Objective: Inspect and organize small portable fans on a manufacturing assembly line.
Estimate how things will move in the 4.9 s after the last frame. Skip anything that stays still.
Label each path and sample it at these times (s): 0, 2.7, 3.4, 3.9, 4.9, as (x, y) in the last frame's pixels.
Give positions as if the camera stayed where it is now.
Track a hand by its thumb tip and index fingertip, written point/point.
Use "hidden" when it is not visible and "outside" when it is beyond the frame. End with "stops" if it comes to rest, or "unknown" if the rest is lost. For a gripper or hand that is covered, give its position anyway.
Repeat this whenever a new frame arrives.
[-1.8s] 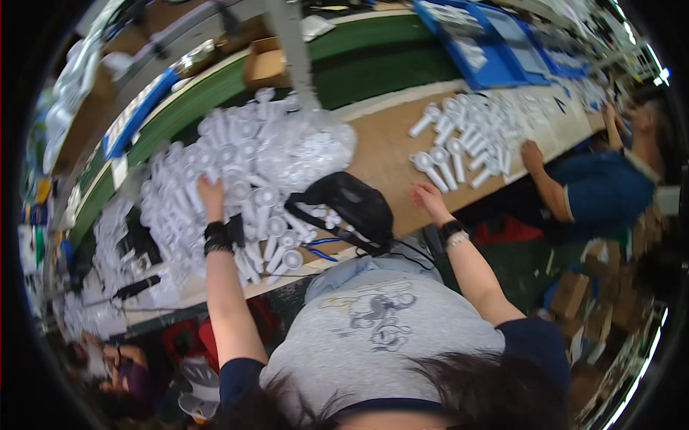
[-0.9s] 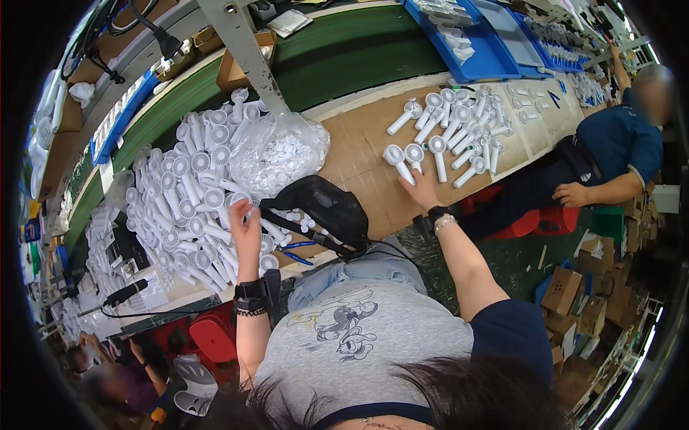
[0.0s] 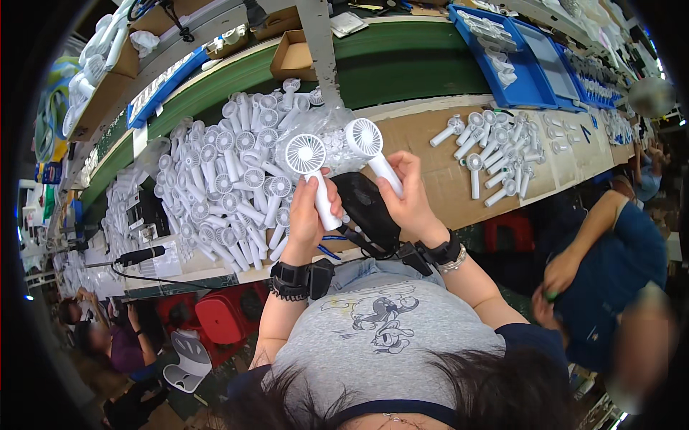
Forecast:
white handheld fan: (314, 176) (307, 188) (315, 184) (311, 184) (128, 382)
white handheld fan: (376, 158) (380, 169) (627, 313) (628, 313) (532, 183)
left hand: (314, 178)/(329, 172) (310, 197)/(321, 183) (317, 190)/(324, 183) (312, 191)/(319, 184) (158, 408)/(126, 372)
right hand: (383, 177)/(388, 159) (385, 176)/(372, 165) (612, 336)/(643, 304) (609, 343)/(640, 312) (541, 212)/(514, 155)

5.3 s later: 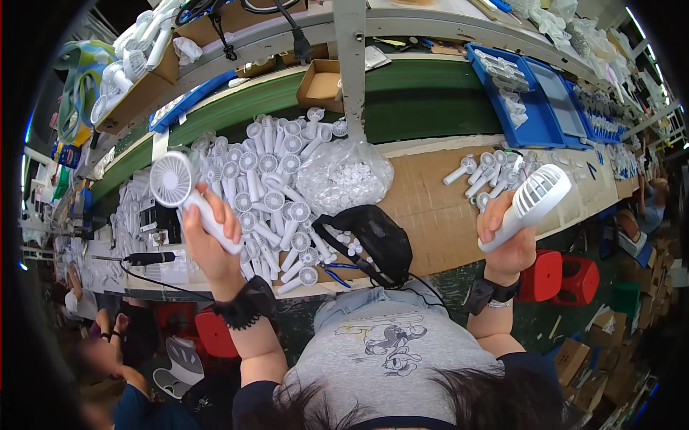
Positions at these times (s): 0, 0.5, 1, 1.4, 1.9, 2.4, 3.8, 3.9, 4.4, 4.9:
white handheld fan: (192, 199) (215, 210) (230, 207) (115, 193) (87, 82) (130, 34) (117, 51) (114, 51) (114, 55) (106, 62)
white handheld fan: (525, 210) (510, 198) (493, 190) (482, 184) (477, 182) (485, 189) (476, 192) stops
left hand: (184, 228)/(187, 201) (220, 222)/(227, 196) (231, 216)/(241, 196) (114, 202)/(118, 171) (92, 81)/(96, 79) (131, 43)/(130, 36) (130, 56)/(126, 50) (127, 50)/(123, 43) (119, 54)/(110, 51) (107, 57)/(105, 49)
right hand: (534, 232)/(505, 192) (519, 215)/(494, 182) (501, 203)/(483, 179) (493, 194)/(476, 172) (487, 190)/(472, 171) (493, 198)/(481, 178) (485, 200)/(472, 183) stops

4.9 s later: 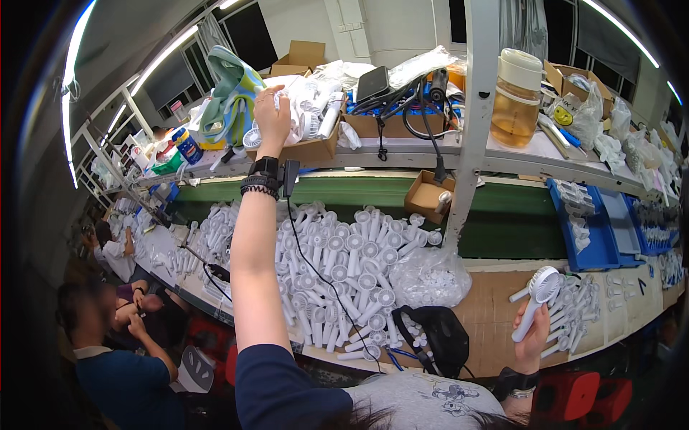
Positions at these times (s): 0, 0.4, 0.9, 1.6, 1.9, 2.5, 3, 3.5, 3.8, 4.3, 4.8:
white handheld fan: (536, 301) (539, 307) (531, 308) (553, 319) (592, 327) (609, 334) (602, 330) (589, 307) (576, 295) (559, 290) (549, 292)
left hand: (282, 97)/(280, 87) (307, 153)/(310, 141) (381, 290)/(384, 284) unknown
right hand: (541, 308)/(533, 295) (544, 315)/(536, 300) (535, 315)/(529, 298) (551, 323)/(547, 307) (586, 342)/(580, 315) (601, 353)/(604, 312) (602, 348)/(594, 315) (592, 324)/(587, 284) (582, 308)/(572, 276) (567, 300)/(553, 278) (558, 301)/(545, 280)

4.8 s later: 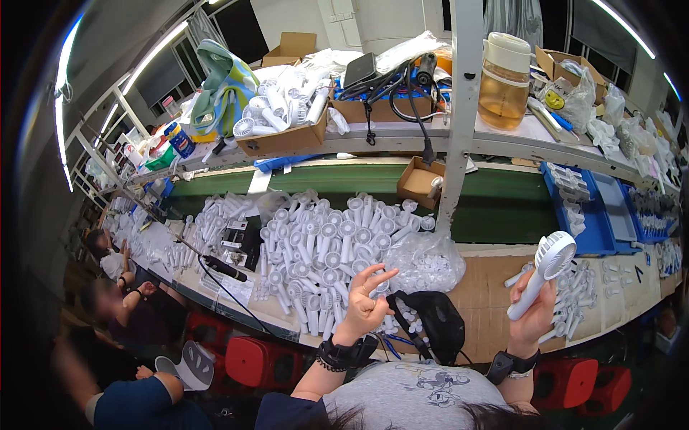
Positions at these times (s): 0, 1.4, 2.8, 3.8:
white handheld fan: (541, 273) (532, 277) (514, 282) (522, 285)
left hand: (385, 298)/(389, 310) (431, 374)/(437, 371) (404, 367)/(411, 366) (386, 372)/(385, 369)
right hand: (551, 282)/(537, 261) (541, 282)/(529, 265) (520, 287)/(512, 274) (525, 294)/(519, 277)

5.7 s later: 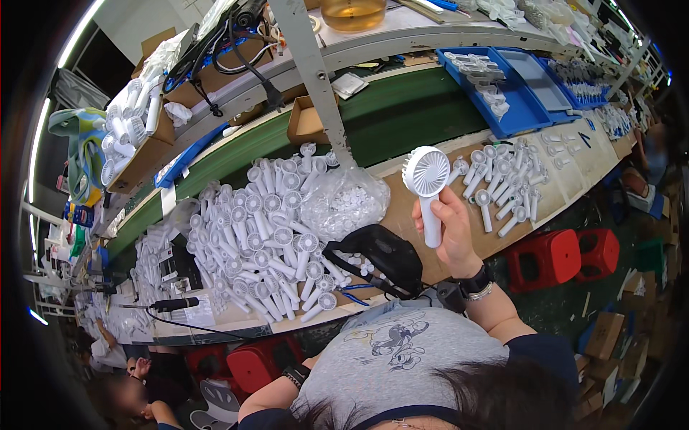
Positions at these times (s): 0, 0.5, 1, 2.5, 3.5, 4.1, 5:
white handheld fan: hidden hidden (430, 196) (434, 196) (423, 170) (420, 176) (411, 186)
left hand: (353, 372)/(360, 358) (356, 361)/(362, 349) (365, 346)/(370, 335) (362, 344)/(364, 338) (361, 335)/(362, 327) (366, 337)/(366, 328) (371, 328)/(370, 323)

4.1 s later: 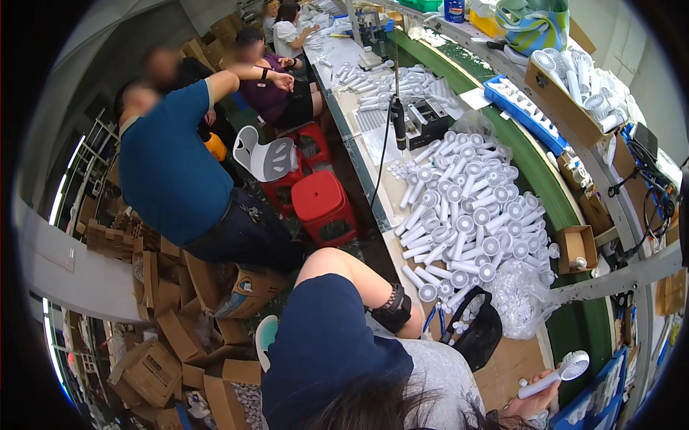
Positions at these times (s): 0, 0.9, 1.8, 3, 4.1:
white handheld fan: (558, 374) (552, 369) (541, 376) (538, 364) (534, 351)
left hand: (401, 338)/(406, 335) (401, 336)/(405, 335) (471, 320)/(477, 320) (498, 357)/(506, 354) outside
right hand: (560, 382)/(563, 365) (553, 375)/(554, 360) (542, 383)/(541, 372) (539, 370)/(539, 359) (535, 358)/(536, 345)

